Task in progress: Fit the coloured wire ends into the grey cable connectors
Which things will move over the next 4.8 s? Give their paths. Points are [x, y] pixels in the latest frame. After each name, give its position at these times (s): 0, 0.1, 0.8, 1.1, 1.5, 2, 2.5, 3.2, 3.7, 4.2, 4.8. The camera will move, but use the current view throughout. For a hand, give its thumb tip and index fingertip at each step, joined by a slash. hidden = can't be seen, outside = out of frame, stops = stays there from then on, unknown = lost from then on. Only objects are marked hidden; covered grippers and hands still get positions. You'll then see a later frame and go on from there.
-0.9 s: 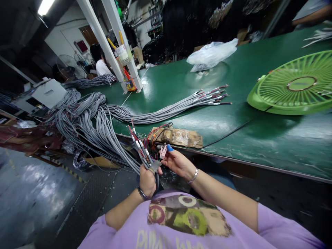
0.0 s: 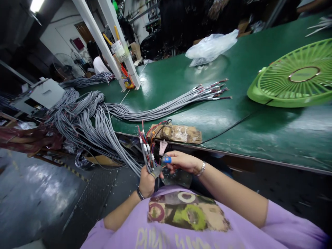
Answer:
bunch of grey cables with coloured wire ends: [150, 162] [152, 162] [151, 163] [149, 164] [148, 162] [148, 163] [147, 156] [152, 156] [148, 158] [149, 155] [145, 159]
left hand: [161, 165]/[163, 175] [165, 168]/[165, 178] [162, 166]/[164, 176] [160, 166]/[163, 176] [159, 163]/[162, 175] [159, 163]/[161, 173] [159, 160]/[159, 166] [163, 158]/[163, 166] [159, 161]/[161, 168] [159, 158]/[160, 164] [157, 161]/[158, 166]
right hand: [164, 160]/[166, 164] [162, 165]/[165, 166] [161, 164]/[165, 166] [157, 163]/[161, 166] [157, 161]/[159, 163] [157, 160]/[161, 164] [166, 144]/[163, 152] [166, 140]/[161, 148] stops

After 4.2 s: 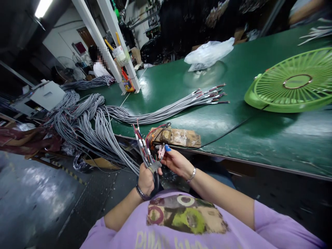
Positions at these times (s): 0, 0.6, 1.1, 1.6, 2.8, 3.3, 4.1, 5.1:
bunch of grey cables with coloured wire ends: [148, 158] [145, 162] [146, 160] [148, 159] [150, 166] [144, 163] [148, 160] [154, 170]
left hand: [158, 161]/[159, 167] [156, 164]/[157, 169] [157, 160]/[159, 170] [159, 162]/[161, 168] [161, 169]/[163, 179] [156, 164]/[159, 172] [159, 161]/[161, 171] [168, 185]/[168, 177]
right hand: [164, 145]/[160, 149] [164, 145]/[160, 150] [166, 147]/[164, 153] [164, 145]/[160, 149] [158, 166]/[160, 168] [165, 155]/[165, 158] [164, 143]/[159, 150] [163, 167]/[163, 171]

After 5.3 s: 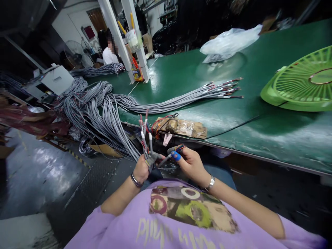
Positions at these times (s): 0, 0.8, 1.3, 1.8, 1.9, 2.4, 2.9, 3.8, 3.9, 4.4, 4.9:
bunch of grey cables with coloured wire ends: [149, 154] [158, 153] [158, 155] [149, 151] [151, 152] [153, 152] [152, 151] [156, 147] [156, 146] [158, 147] [154, 148]
left hand: [156, 154]/[161, 157] [166, 157]/[163, 156] [168, 162]/[164, 164] [160, 152]/[160, 159] [161, 154]/[160, 160] [164, 154]/[163, 161] [162, 153]/[162, 159] [165, 151]/[162, 153] [166, 149]/[163, 152] [168, 151]/[165, 153] [165, 152]/[162, 155]
right hand: [173, 153]/[171, 155] [167, 154]/[170, 155] [162, 156]/[168, 157] [162, 153]/[165, 156] [160, 152]/[163, 154] [163, 151]/[163, 155] [163, 153]/[167, 156] [171, 135]/[166, 142] [171, 134]/[166, 142] [170, 133]/[165, 139] [171, 136]/[167, 140]

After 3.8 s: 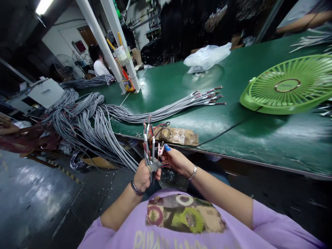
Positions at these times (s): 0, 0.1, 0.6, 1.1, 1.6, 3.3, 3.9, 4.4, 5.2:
left hand: [160, 162]/[157, 165] [160, 160]/[158, 163] [162, 161]/[160, 164] [160, 164]/[158, 167] [161, 160]/[160, 164] [159, 159]/[159, 166] [158, 165]/[158, 171] [160, 167]/[160, 172] [159, 162]/[159, 169]
right hand: [164, 145]/[160, 152] [164, 144]/[160, 152] [163, 142]/[159, 149] [164, 145]/[161, 150] [162, 143]/[158, 147] [164, 141]/[158, 148] [163, 166]/[161, 167] [157, 164]/[161, 167] [159, 160]/[161, 164]

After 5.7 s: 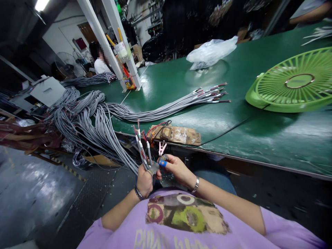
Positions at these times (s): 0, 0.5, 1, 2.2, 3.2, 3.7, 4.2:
right hand: [159, 161]/[160, 164] [167, 146]/[162, 154] [165, 141]/[160, 150] [164, 143]/[159, 147] [165, 145]/[165, 151] [164, 142]/[160, 146] [160, 164]/[162, 166]

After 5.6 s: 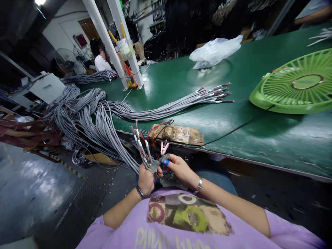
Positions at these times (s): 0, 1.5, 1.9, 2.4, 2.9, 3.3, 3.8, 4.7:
right hand: [161, 161]/[164, 164] [158, 158]/[159, 161] [158, 157]/[160, 161] [163, 160]/[163, 162] [168, 144]/[162, 152] [167, 141]/[161, 149] [166, 141]/[161, 146] [167, 144]/[166, 151]

